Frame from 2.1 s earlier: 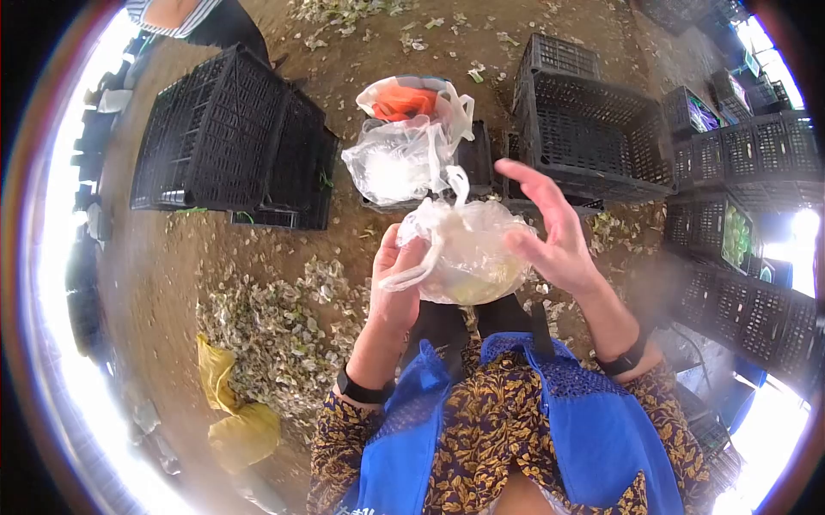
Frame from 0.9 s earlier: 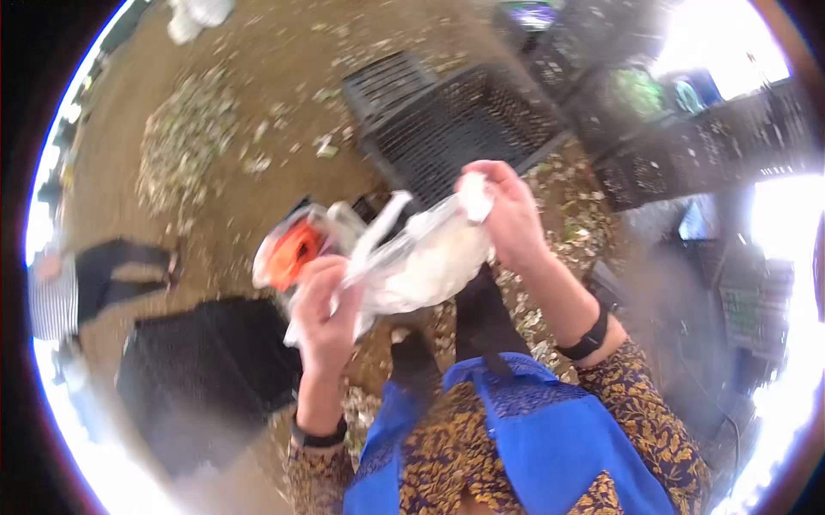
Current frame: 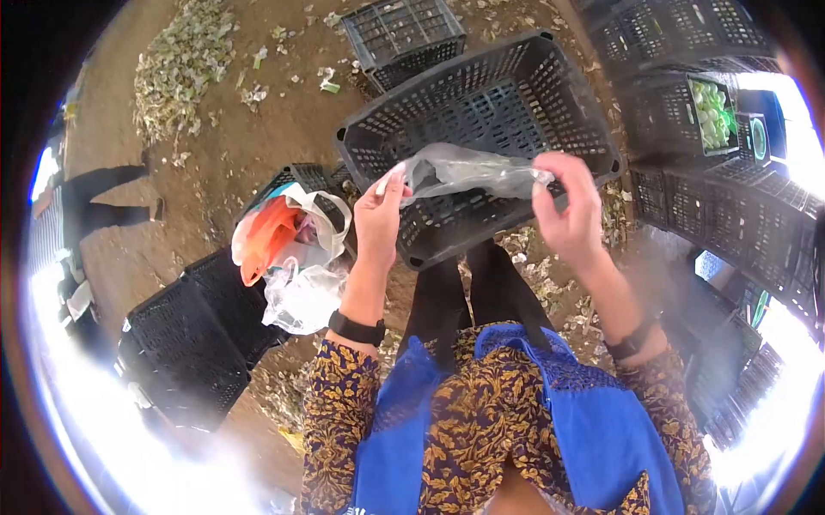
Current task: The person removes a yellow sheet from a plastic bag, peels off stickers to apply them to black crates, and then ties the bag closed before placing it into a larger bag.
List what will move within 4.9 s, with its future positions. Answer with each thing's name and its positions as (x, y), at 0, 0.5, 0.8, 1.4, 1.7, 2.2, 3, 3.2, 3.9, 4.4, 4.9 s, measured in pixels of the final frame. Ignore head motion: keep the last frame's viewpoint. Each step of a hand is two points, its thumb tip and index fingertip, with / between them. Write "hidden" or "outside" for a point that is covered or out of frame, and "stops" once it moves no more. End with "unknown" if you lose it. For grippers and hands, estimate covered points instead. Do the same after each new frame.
translucent plastic bag: (467, 174) (476, 177) (466, 174) (476, 179) (483, 167) (476, 165) (480, 170) (475, 175) (467, 181) (469, 179) (456, 182)
yellow sticker sheet: hidden hidden hidden hidden hidden hidden hidden hidden (460, 184) (447, 182) (439, 184)
left hand: (396, 173)/(404, 171) (408, 177)/(410, 158) (409, 188)/(394, 164) (453, 184)/(459, 167) (456, 181)/(462, 170) (458, 183)/(463, 155) (416, 197)/(419, 171) (423, 217)/(422, 197) (430, 193)/(425, 184) (427, 208)/(427, 182) (414, 207)/(414, 184)
right hand: (538, 185)/(543, 160) (500, 204)/(505, 190) (485, 162)/(482, 152) (508, 180)/(508, 167) (495, 185)/(496, 169) (499, 170)/(502, 167) (547, 147)/(542, 147) (538, 162)/(537, 162) (486, 186)/(486, 187) (465, 178)/(466, 181) (455, 181)/(455, 178)

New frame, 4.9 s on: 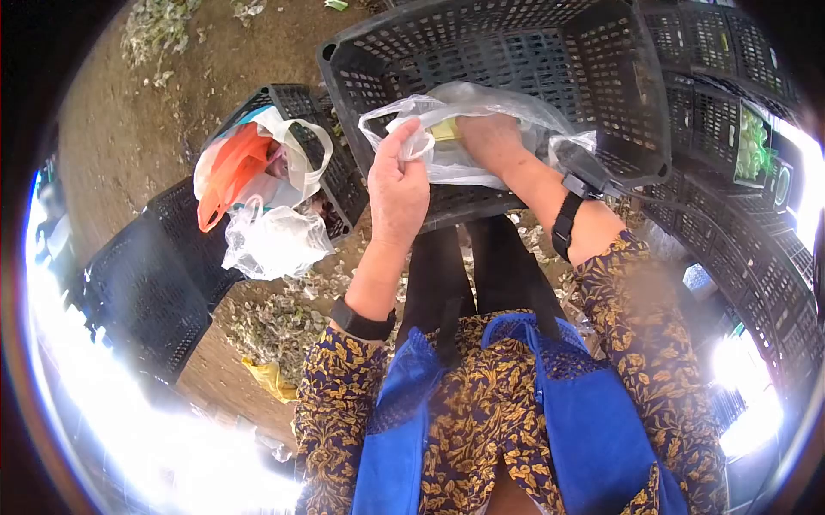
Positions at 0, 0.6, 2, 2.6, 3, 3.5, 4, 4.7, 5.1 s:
translucent plastic bag: (470, 134) (475, 139) (549, 136) stops
yellow sticker sheet: (446, 130) (474, 143) (555, 268) (632, 286) (563, 364) (730, 404) (634, 478) (665, 430) (682, 432)
left hand: (412, 159)/(416, 129) (407, 159)/(414, 117) (452, 207)/(453, 160) (453, 226)/(463, 194) (581, 314)/(560, 212) (500, 208)/(531, 178) (689, 451)/(768, 313) (674, 450)/(697, 408) (685, 440)/(711, 419)
right hand: (467, 131)/(468, 126) (507, 153)/(509, 150) (582, 271)/(584, 266) (640, 301)/(655, 299) (584, 372)/(594, 373) (709, 417)/(718, 406) (644, 471)/(644, 488) (693, 420)/(703, 397) (702, 426)/(703, 412)

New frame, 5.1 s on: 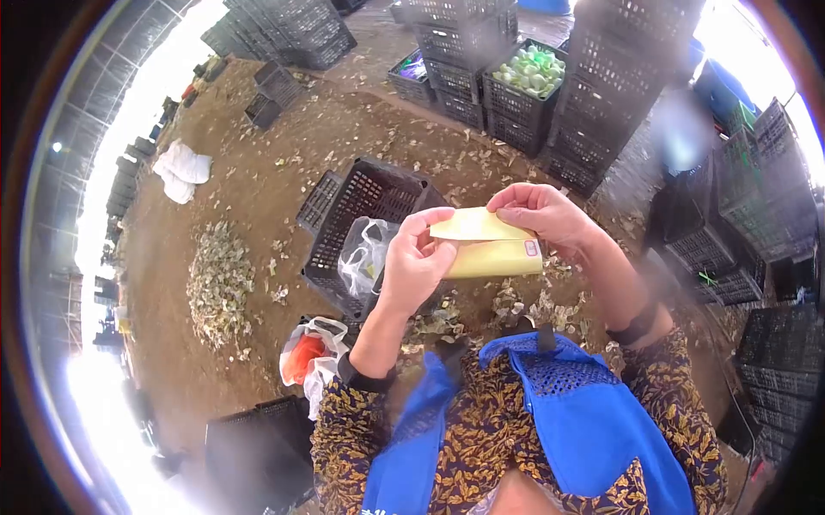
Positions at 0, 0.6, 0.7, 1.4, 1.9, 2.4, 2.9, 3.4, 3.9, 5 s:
yellow sticker sheet: (487, 243) (534, 208) (550, 188) (550, 107) (613, 76) (632, 64) (612, 42) (607, 57) (591, 51) (584, 35)
small red-bordered sticker: hidden hidden hidden hidden hidden hidden hidden (642, 67) (726, 24) hidden
left hand: (453, 242)/(448, 209) (501, 193)/(504, 186) (519, 179)/(521, 171) (520, 91)/(526, 88) (593, 73)/(593, 77) (631, 64)/(630, 68) (608, 38)/(611, 40) (593, 43)/(595, 46) (576, 37)/(576, 40) (573, 28)/(575, 34)
right hand: (499, 214)/(490, 212) (565, 215)/(564, 182) (585, 200)/(581, 162) (580, 104)/(574, 109) (634, 82)/(631, 86) (637, 76)/(640, 70) (616, 47)/(614, 50) (651, 57)/(648, 58) outside (575, 35)/(583, 33)

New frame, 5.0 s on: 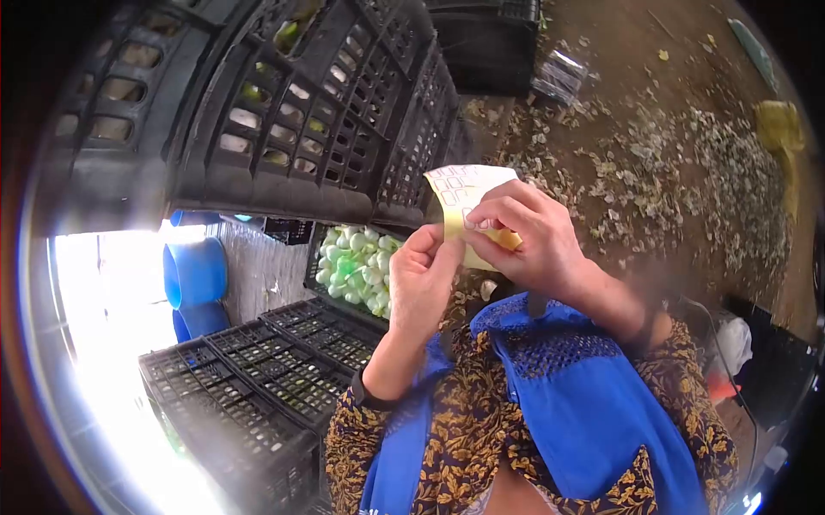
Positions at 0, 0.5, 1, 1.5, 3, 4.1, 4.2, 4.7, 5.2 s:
yellow sticker sheet: (473, 212) (450, 231) (459, 224) (453, 233) (477, 198) (479, 229) (478, 236) (474, 237) (483, 209)
small red-bordered sticker: hidden hidden (474, 119) outside hidden outside outside outside hidden
small red-bordered sticker: hidden hidden hidden hidden hidden (481, 93) (471, 85) (453, 85) (453, 84)
left hand: (462, 240)/(467, 232) (446, 244)/(451, 234) (434, 255)/(426, 253) (430, 260)/(425, 256) (478, 211)/(484, 212) (464, 239)/(465, 245) (462, 245)/(464, 253) (460, 252)/(461, 257) (470, 227)/(471, 225)
right hand: (479, 231)/(482, 216) (467, 234)/(466, 233) (488, 113)/(483, 117) (422, 5)/outside (498, 223)/(495, 216) (486, 98)/(484, 96) (475, 90)/(473, 86) (454, 111)/(464, 88) (498, 225)/(499, 215)

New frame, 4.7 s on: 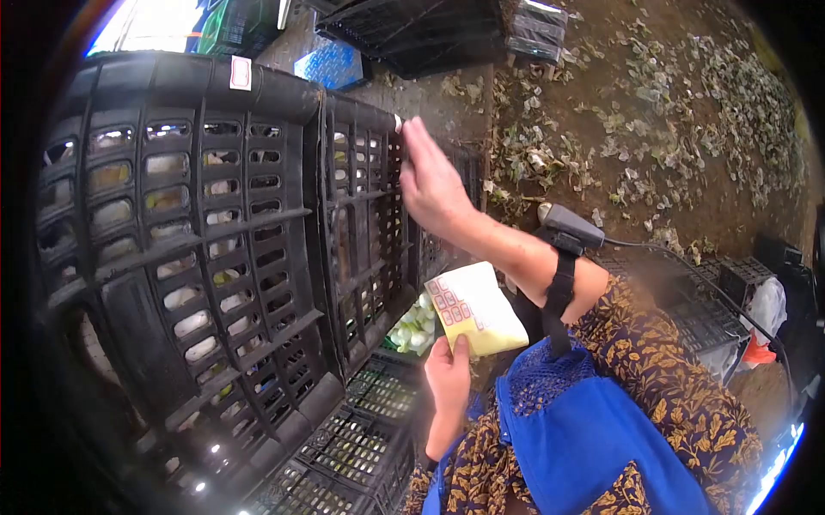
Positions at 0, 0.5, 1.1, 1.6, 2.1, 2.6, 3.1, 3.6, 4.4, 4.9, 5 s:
yellow sticker sheet: (474, 310) (478, 288) (503, 292) (503, 283) (504, 284) (502, 267) (516, 250) (517, 257) (508, 267) (510, 279) (511, 279)
small red-bordered sticker: hidden hidden hidden (496, 178) (444, 136) stops
small red-bordered sticker: hidden hidden hidden hidden hidden hidden hidden hidden (500, 164) (461, 146) (461, 146)
left hand: (461, 337)/(465, 335) (466, 313)/(468, 307) (499, 297)/(500, 294) (484, 296)/(483, 301) (488, 297)/(487, 301) (486, 281)/(485, 282) (501, 261)/(502, 255) (528, 260)/(520, 249) (508, 272)/(499, 275) (510, 285)/(506, 288) (510, 286)/(506, 287)
right hand: (409, 164)/(413, 123) (499, 307)/(498, 296) (526, 297)/(523, 291) (501, 171)/(498, 176) (445, 147)/(443, 141) (453, 171)/(447, 145) (535, 267)/(536, 254) (540, 270)/(538, 262) (505, 163)/(504, 167) (462, 151)/(462, 149) (461, 158)/(461, 149)

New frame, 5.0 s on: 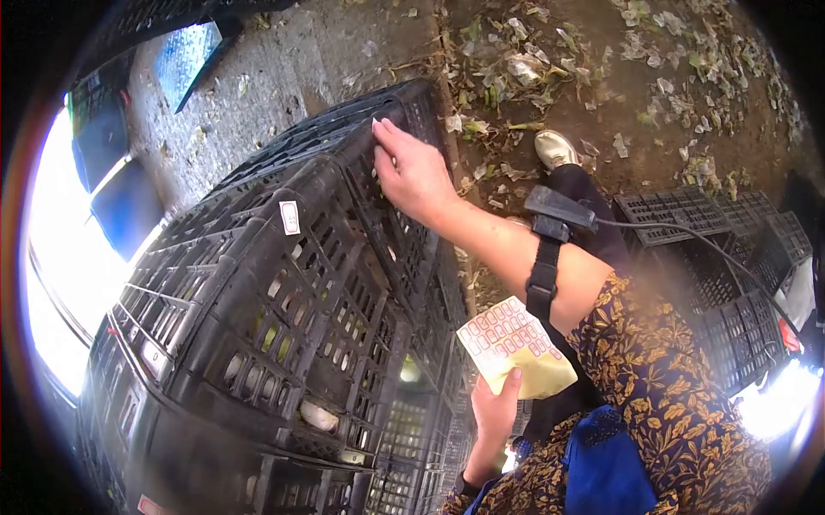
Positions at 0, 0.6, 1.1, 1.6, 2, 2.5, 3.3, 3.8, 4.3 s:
yellow sticker sheet: (516, 349) (506, 323) (501, 325) (507, 309) (504, 311) (512, 312) (514, 315) (509, 342) (549, 381)
small red-bordered sticker: hidden hidden hidden hidden (467, 121) (411, 84) (414, 91) stops
left hand: (514, 369)/(508, 359) (499, 345)/(489, 325) (510, 350)/(498, 321) (518, 338)/(502, 315) (510, 330)/(498, 319) (519, 331)/(513, 323) (522, 336)/(517, 329) (513, 365)/(500, 344) (507, 404)/(507, 376)
right hand: (382, 149)/(378, 127) (539, 281)/(537, 264) (556, 338)/(548, 322) (552, 321)/(550, 311) (475, 123)/(474, 127) (415, 87)/(417, 85) (440, 131)/(436, 112) (571, 288)/(571, 265) (573, 406)/(584, 373)

